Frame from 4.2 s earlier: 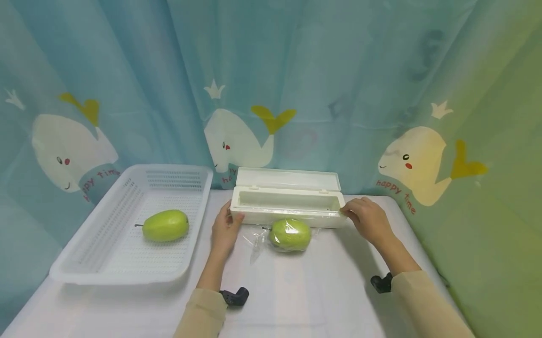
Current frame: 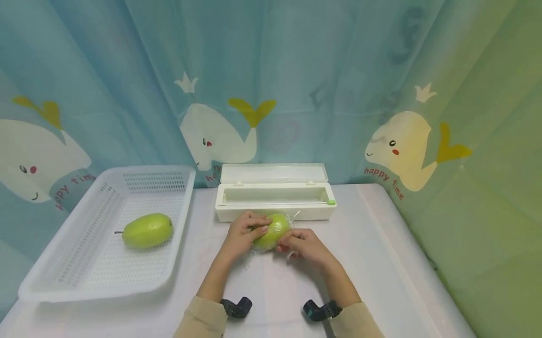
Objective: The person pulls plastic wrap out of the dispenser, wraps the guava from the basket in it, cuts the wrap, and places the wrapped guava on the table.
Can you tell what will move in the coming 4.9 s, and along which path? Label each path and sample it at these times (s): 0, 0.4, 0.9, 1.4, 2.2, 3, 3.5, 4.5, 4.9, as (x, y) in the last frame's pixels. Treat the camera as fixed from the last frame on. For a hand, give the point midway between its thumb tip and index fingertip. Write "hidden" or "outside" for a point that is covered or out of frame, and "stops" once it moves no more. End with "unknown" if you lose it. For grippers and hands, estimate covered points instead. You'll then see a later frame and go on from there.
green guava: (272, 231) (273, 232) (272, 231) (271, 230) (273, 235) (277, 230) (277, 231) (283, 233) (286, 239)
right hand: (279, 244) (299, 226) (289, 223) (283, 229) (275, 237) (273, 235) (274, 235) (286, 239) (287, 246)

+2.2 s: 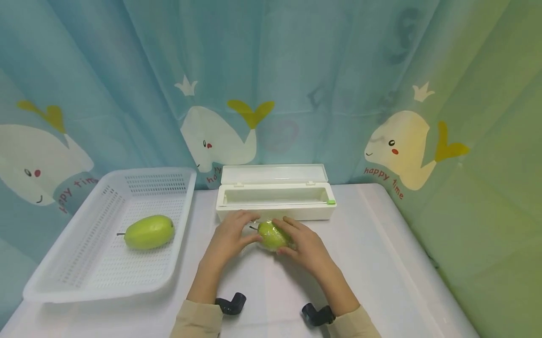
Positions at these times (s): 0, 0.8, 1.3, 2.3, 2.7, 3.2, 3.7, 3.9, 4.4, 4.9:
green guava: (274, 236) (277, 230) (277, 231) (283, 234) (286, 240) (263, 225) (261, 223) (266, 223) (287, 240) (289, 243)
left hand: (261, 229) (267, 231) (264, 232) (267, 218) (274, 219) (241, 210) (237, 205) (247, 203) (292, 248) (292, 255)
right hand: (275, 237) (273, 235) (274, 235) (286, 239) (287, 246) (277, 220) (278, 217) (283, 212) (293, 215) (297, 220)

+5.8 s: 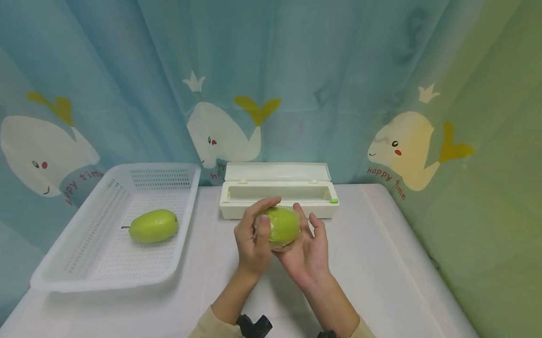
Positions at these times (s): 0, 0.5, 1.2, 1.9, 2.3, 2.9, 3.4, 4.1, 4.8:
green guava: (279, 226) (254, 219) (268, 217) (283, 212) (304, 229) (336, 236) (353, 237) (365, 235) (368, 234)
left hand: (268, 209) (228, 196) (241, 187) (271, 200) (293, 216) (321, 232) (337, 239) (351, 238) (356, 237)
right hand: (301, 210) (275, 215) (274, 217) (294, 212) (310, 227) (342, 235) (362, 234) (374, 231) (376, 227)

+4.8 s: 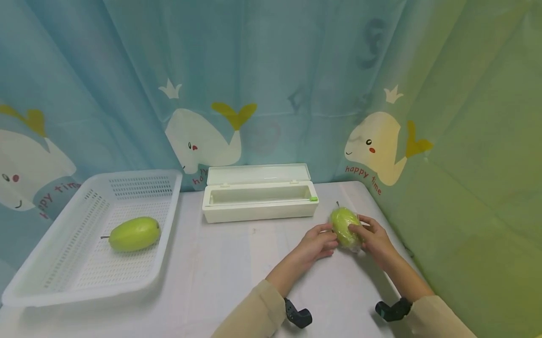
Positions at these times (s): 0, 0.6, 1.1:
left hand: (335, 232) (310, 230) (252, 201)
right hand: (354, 221) (352, 216) (324, 201)

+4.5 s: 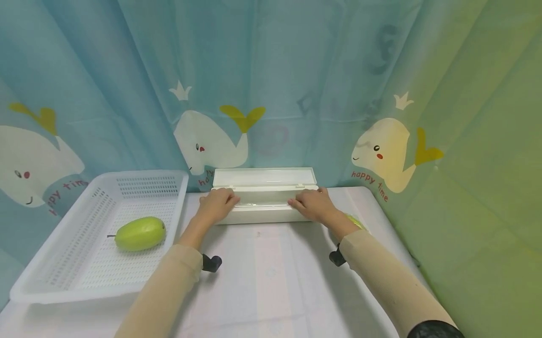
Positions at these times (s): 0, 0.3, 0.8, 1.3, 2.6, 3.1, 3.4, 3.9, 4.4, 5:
clear plastic wrap sheet: (263, 201) (265, 200) (266, 198) (263, 197) (264, 193) (265, 189) (265, 188) (265, 185) (266, 182) (267, 180)
left hand: (233, 202) (235, 198) (235, 197) (231, 199) (223, 189) (222, 182) (221, 180) (218, 176) (220, 173) (218, 169)
right hand: (294, 206) (295, 202) (296, 198) (295, 196) (301, 189) (304, 183) (304, 181) (306, 178) (308, 176) (310, 173)

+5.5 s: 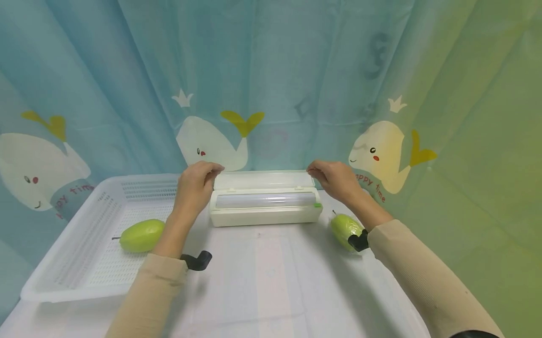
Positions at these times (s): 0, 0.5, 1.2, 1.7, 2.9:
left hand: (219, 170) (218, 168) (218, 165) (218, 162) (216, 156)
right hand: (309, 172) (310, 170) (312, 166) (314, 164) (319, 158)

